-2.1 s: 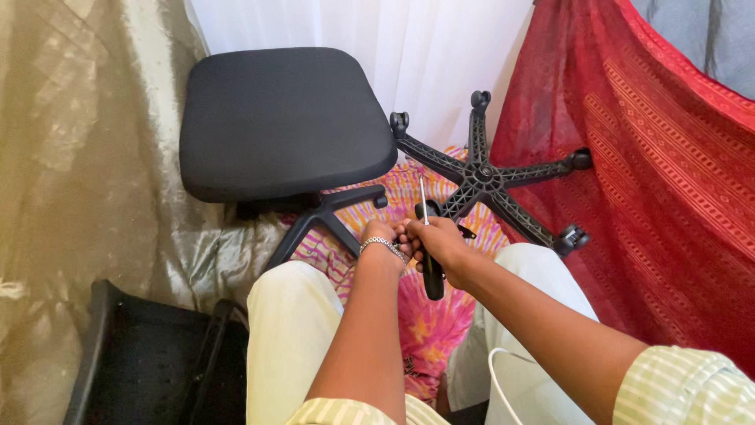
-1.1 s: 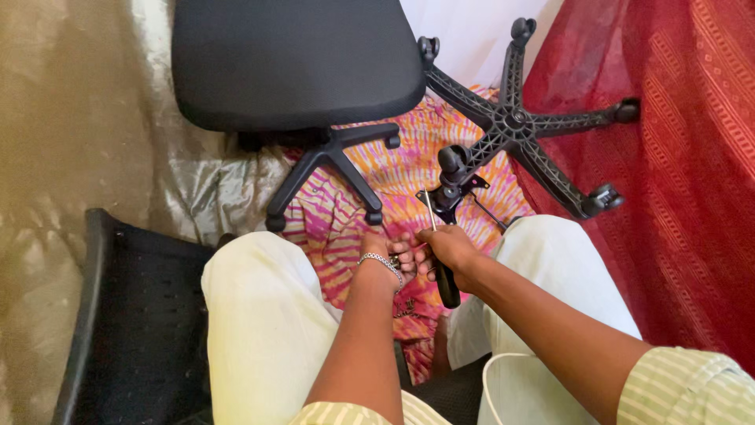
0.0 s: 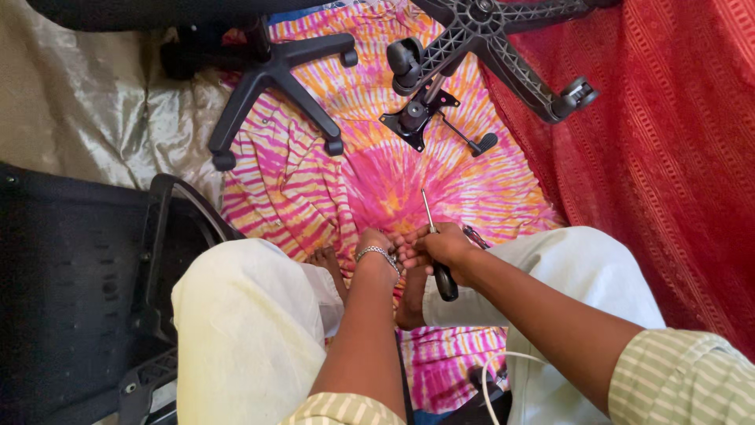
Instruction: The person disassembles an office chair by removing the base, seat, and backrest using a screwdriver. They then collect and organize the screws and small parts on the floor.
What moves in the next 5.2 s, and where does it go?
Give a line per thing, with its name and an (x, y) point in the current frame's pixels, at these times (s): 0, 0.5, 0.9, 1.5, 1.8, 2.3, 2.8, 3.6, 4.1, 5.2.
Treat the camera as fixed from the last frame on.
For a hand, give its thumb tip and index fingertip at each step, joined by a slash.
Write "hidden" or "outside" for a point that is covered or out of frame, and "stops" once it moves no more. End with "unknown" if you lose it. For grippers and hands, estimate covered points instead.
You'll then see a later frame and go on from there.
black-handled screwdriver: (436, 247) (457, 272) (470, 316) (450, 292) (457, 265) (460, 217) (422, 217) (393, 226) (388, 242) (399, 230)
left hand: (383, 240)/(398, 236) (385, 254)/(404, 257) (384, 292)/(407, 295) (380, 285)/(396, 290) (388, 268)/(404, 275) (396, 223)/(411, 227) (379, 205)/(386, 217) (372, 242)/(366, 240) (377, 245)/(362, 250) (344, 230)/(361, 232)
right hand: (417, 242)/(408, 243) (439, 263)/(429, 262) (449, 309)/(440, 299) (430, 287)/(427, 278) (434, 264)/(429, 252) (436, 212)/(431, 205) (406, 216)/(403, 213) (384, 239)/(389, 229) (382, 255)/(384, 238) (386, 240)/(384, 233)

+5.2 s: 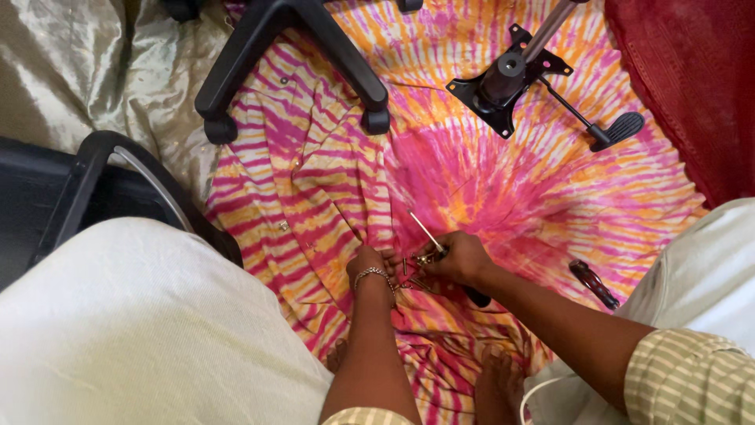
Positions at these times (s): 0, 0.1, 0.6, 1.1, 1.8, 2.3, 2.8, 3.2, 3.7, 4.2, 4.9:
black-handled screwdriver: (447, 256) (449, 249) (448, 225) (425, 273) (416, 284) (413, 284) (420, 285) (468, 247) (453, 223) (434, 229) (439, 264)
handful of metal screws: hidden (392, 263) (393, 261) (381, 283) hidden hidden hidden hidden (380, 251) (380, 246) hidden
left hand: (369, 249)/(393, 253) (376, 243)/(397, 243) (383, 241)/(398, 238) (367, 268)/(385, 264) (389, 275)/(383, 292) (409, 299)/(403, 300) (413, 308)/(407, 302) (382, 243)/(387, 249) (368, 228)/(380, 226) (364, 232)/(380, 220) (397, 255)/(399, 265)
right hand: (426, 270)/(425, 259) (424, 263)/(423, 250) (423, 229)/(420, 228) (415, 290)/(421, 270) (412, 293)/(405, 285) (416, 294)/(409, 283) (416, 298)/(417, 278) (441, 234)/(440, 235) (421, 222)/(422, 216) (404, 232)/(406, 225) (433, 276)/(437, 266)

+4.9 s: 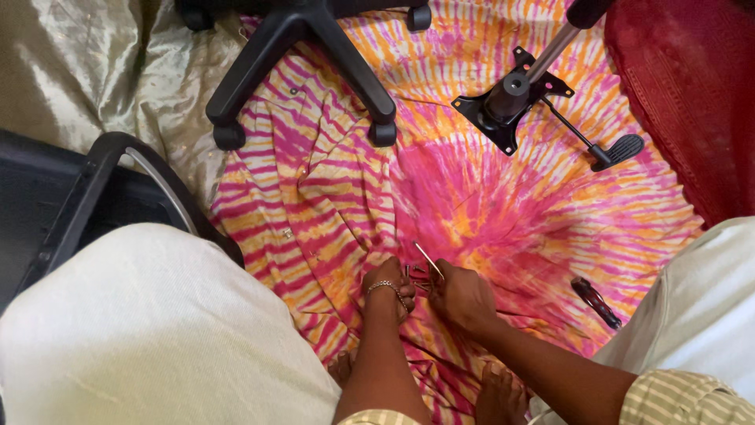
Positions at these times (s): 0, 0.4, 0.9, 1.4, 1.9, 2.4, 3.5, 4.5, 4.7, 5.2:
black-handled screwdriver: (440, 274) (474, 280) (450, 285) (458, 267) (422, 265) (438, 242) (434, 276) (419, 261) (436, 264) (429, 216)
handful of metal screws: hidden hidden hidden hidden hidden (390, 273) (380, 270) (379, 284) (381, 279) (389, 251)
left hand: (398, 263)/(400, 273) (405, 274)/(403, 282) (419, 285)/(411, 282) (410, 283)/(402, 284) (400, 271)/(395, 274) (380, 245)/(390, 246) (365, 243)/(375, 239) (368, 258)/(376, 254) (366, 258)/(374, 254) (372, 229)/(384, 224)
right hand: (434, 285)/(437, 275) (457, 268)/(453, 273) (441, 299)/(446, 294) (435, 260)/(437, 263) (416, 278)/(417, 268) (411, 247)/(412, 245) (427, 295)/(436, 283) (412, 272)/(416, 264) (415, 268)/(421, 266) (404, 230)/(410, 221)

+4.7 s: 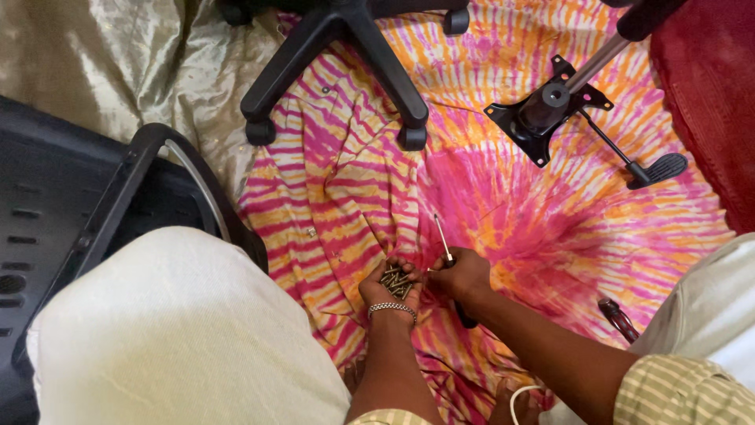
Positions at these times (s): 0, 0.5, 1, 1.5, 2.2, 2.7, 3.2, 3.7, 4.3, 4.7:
black-handled screwdriver: (453, 269) (453, 221) (490, 223) (499, 237) (523, 215) outside hidden hidden hidden hidden
handful of metal screws: (396, 281) (407, 253) (417, 238) (447, 230) (447, 205) (495, 197) (509, 337) hidden hidden hidden
left hand: (382, 259)/(391, 256) (391, 230)/(404, 225) (413, 213)/(420, 218) (450, 204)/(451, 212) (456, 174)/(457, 181) (503, 108)/(520, 125) (487, 167)/(544, 233) unknown
right hand: (432, 272)/(438, 270) (426, 233)/(433, 224) (465, 207)/(461, 207) (483, 212)/(475, 219) (496, 180)/(488, 190) outside/(707, 84) unknown

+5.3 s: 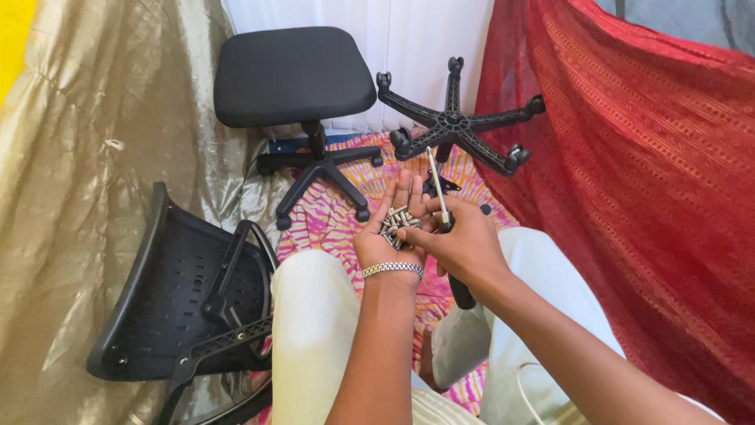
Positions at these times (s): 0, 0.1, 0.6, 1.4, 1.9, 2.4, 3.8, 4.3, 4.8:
black-handled screwdriver: (447, 229) (446, 233) (465, 244) (504, 220) (490, 226) (472, 220) (456, 224) (457, 216) (439, 219)
handful of metal screws: (399, 227) (403, 230) (418, 244) (445, 239) (432, 231) (417, 233) (407, 247) (406, 245) (408, 251)
left hand: (380, 206)/(396, 178) (386, 207)/(401, 182) (408, 222)/(422, 201) (431, 215)/(455, 190) (416, 212)/(436, 184) (403, 211)/(421, 180) (397, 228)/(413, 199) (397, 225)/(415, 198) (396, 232)/(408, 203)
right hand: (404, 236)/(423, 220) (405, 242)/(427, 227) (439, 247)/(442, 237) (470, 226)/(468, 217) (448, 231)/(454, 214) (435, 228)/(440, 214) (418, 242)/(431, 232) (421, 228)/(429, 219) (407, 231)/(410, 218)

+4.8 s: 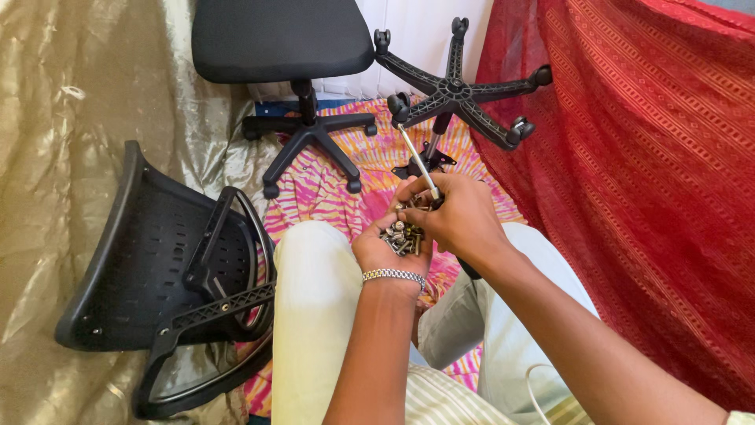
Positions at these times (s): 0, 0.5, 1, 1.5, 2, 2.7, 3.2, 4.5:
black-handled screwdriver: (439, 202) (424, 192) (412, 197) (451, 196) (448, 217) (425, 197) (422, 192) (472, 223)
handful of metal screws: (402, 235) (394, 231) (389, 229) (389, 234) (387, 240) (390, 216) (390, 217) (446, 233)
left hand: (390, 213)/(405, 182) (383, 208)/(393, 197) (377, 209)/(395, 191) (372, 214)/(394, 179) (376, 220)/(381, 218) (372, 201)/(384, 183) (382, 184)/(396, 169) (444, 200)/(462, 194)
right hand: (403, 214)/(407, 200) (398, 208)/(403, 197) (390, 204)/(401, 191) (417, 177)/(418, 180) (442, 168)/(442, 179) (403, 190)/(398, 207) (400, 196)/(393, 195) (453, 242)/(446, 221)

